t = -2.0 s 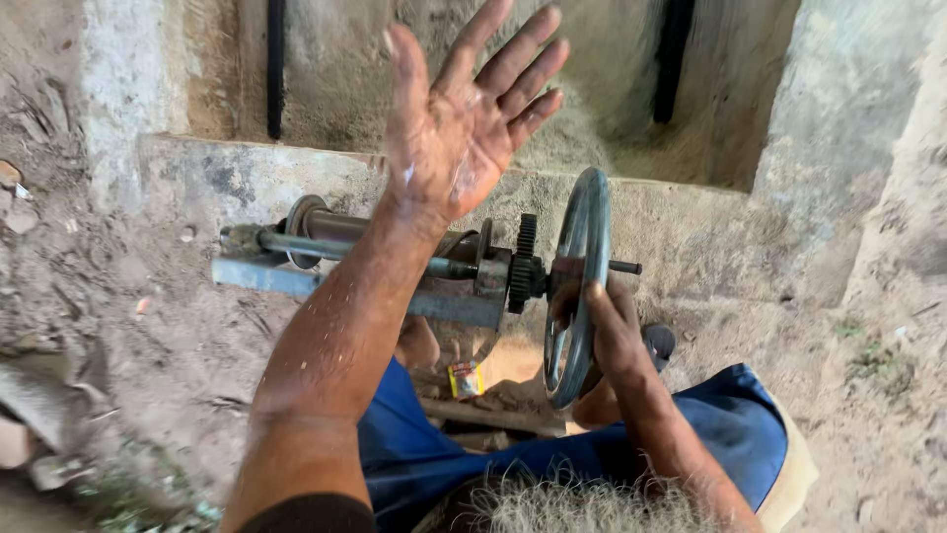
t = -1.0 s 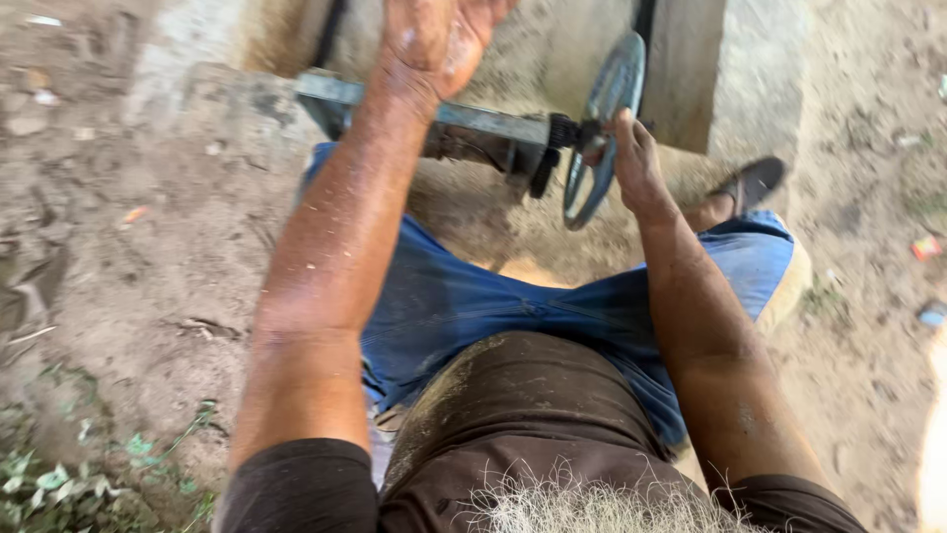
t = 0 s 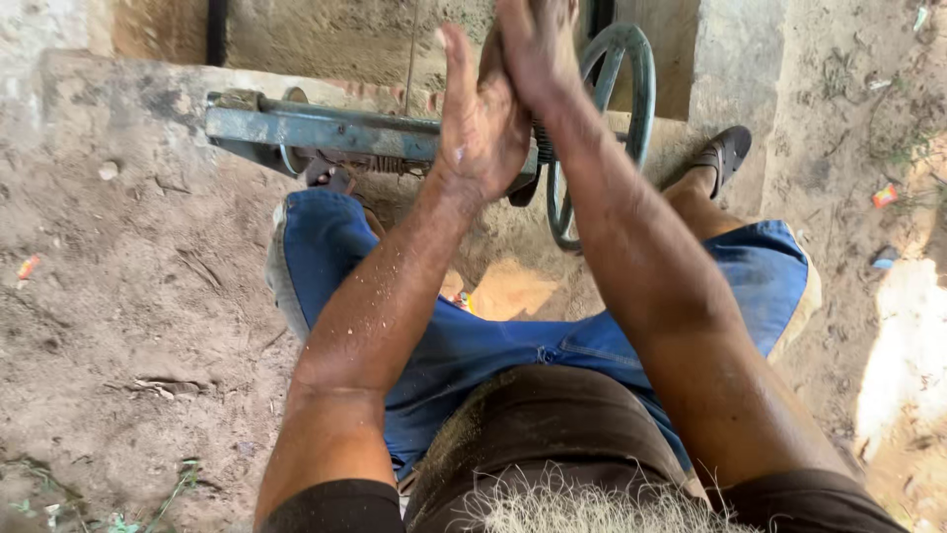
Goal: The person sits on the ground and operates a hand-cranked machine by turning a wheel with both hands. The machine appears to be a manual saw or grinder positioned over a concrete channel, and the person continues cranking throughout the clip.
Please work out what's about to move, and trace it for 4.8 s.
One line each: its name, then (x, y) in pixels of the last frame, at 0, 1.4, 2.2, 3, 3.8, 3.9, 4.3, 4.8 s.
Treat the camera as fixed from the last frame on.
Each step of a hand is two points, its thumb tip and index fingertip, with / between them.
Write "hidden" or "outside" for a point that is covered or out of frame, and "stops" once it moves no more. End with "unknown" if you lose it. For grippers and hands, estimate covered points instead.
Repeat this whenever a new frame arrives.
blue-green spoked metal handwheel: (601, 136) (606, 140) (602, 150) (592, 156) (592, 157) (594, 154) stops
left hand: (440, 45)/(525, 7) (429, 30)/(433, 26) (518, 43)/(516, 37) (525, 81)/(512, 54) (551, 94)/(536, 66) (553, 92)/(537, 64) (556, 94)/(544, 64) (569, 94)/(557, 65)

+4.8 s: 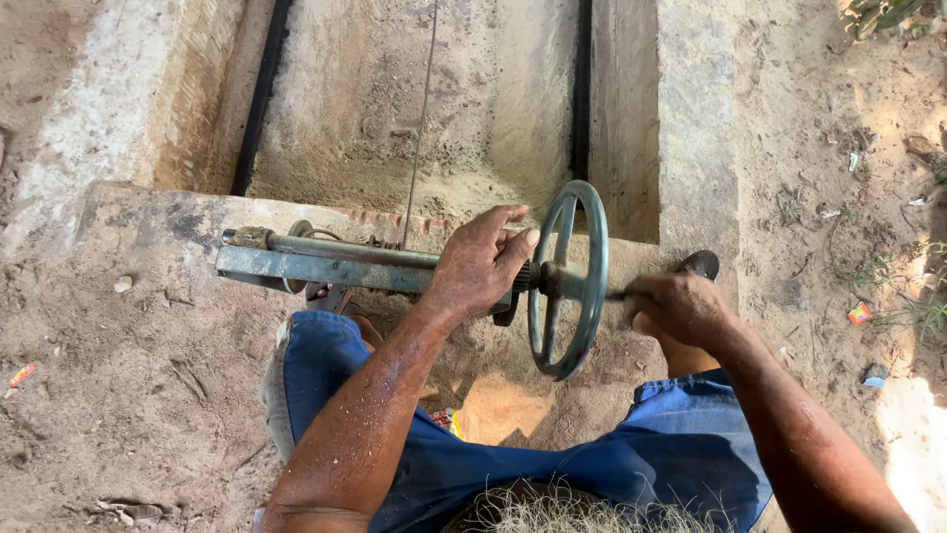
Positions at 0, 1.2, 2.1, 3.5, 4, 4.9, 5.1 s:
left hand: (534, 240)/(526, 213) (527, 243)/(518, 214) (528, 254)/(516, 228) (521, 264)/(510, 237) (524, 268)/(512, 243) (530, 283)/(520, 257) (532, 284)/(522, 259)
right hand: (632, 301)/(633, 298) (606, 246)/(610, 217) (568, 256)/(605, 208) stops

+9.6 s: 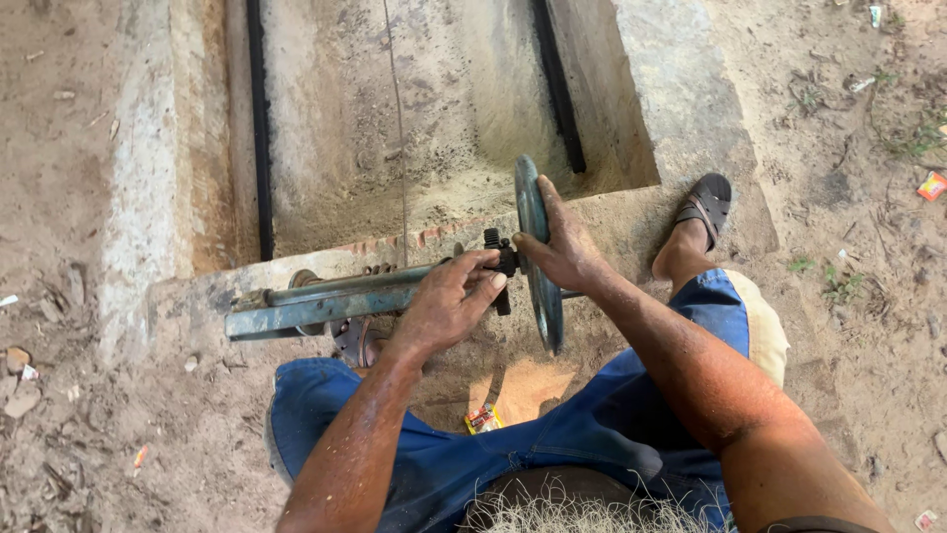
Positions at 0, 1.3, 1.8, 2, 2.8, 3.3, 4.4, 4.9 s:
left hand: (502, 281)/(496, 255) (519, 282)/(508, 264) (515, 290)/(502, 273) (523, 292)/(511, 274) (557, 305)/(547, 287) (563, 306)/(557, 292) (563, 306)/(552, 293) (563, 306)/(550, 298)
right hand: (521, 238)/(550, 177) (537, 231)/(565, 171) stops

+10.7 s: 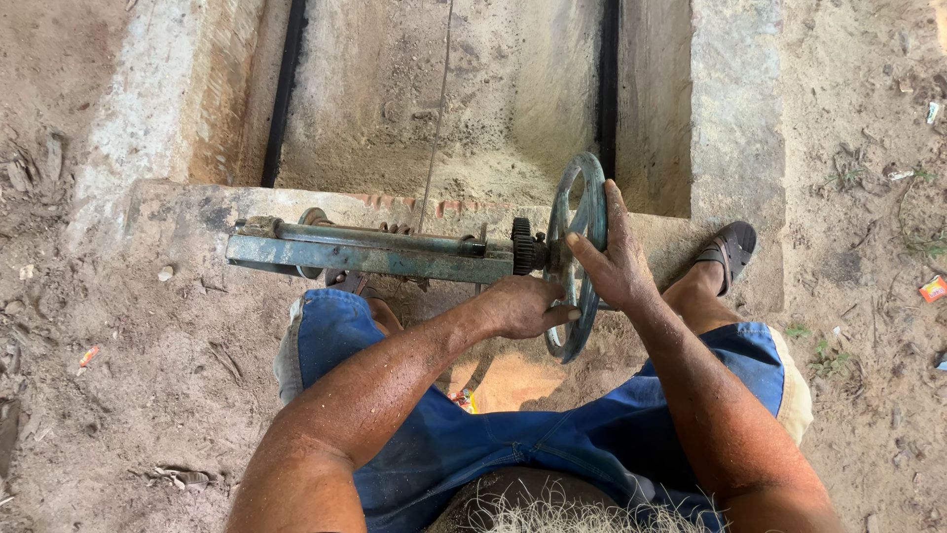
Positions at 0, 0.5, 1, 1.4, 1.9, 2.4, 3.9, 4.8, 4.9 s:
left hand: (578, 316)/(558, 307) (578, 317)/(558, 308) (576, 316)/(560, 310) (570, 315)/(551, 311) (570, 314)/(548, 310) (571, 314)/(552, 309) (581, 312)/(563, 310) (561, 292)/(549, 287) (551, 284)/(540, 282)
right hand: (571, 234)/(614, 183) (572, 235)/(614, 183) (573, 237)/(613, 183) (568, 236)/(610, 181) (565, 236)/(609, 184) (569, 236)/(611, 183) (579, 235)/(617, 181) (581, 234)/(588, 220) (578, 238)/(576, 235)

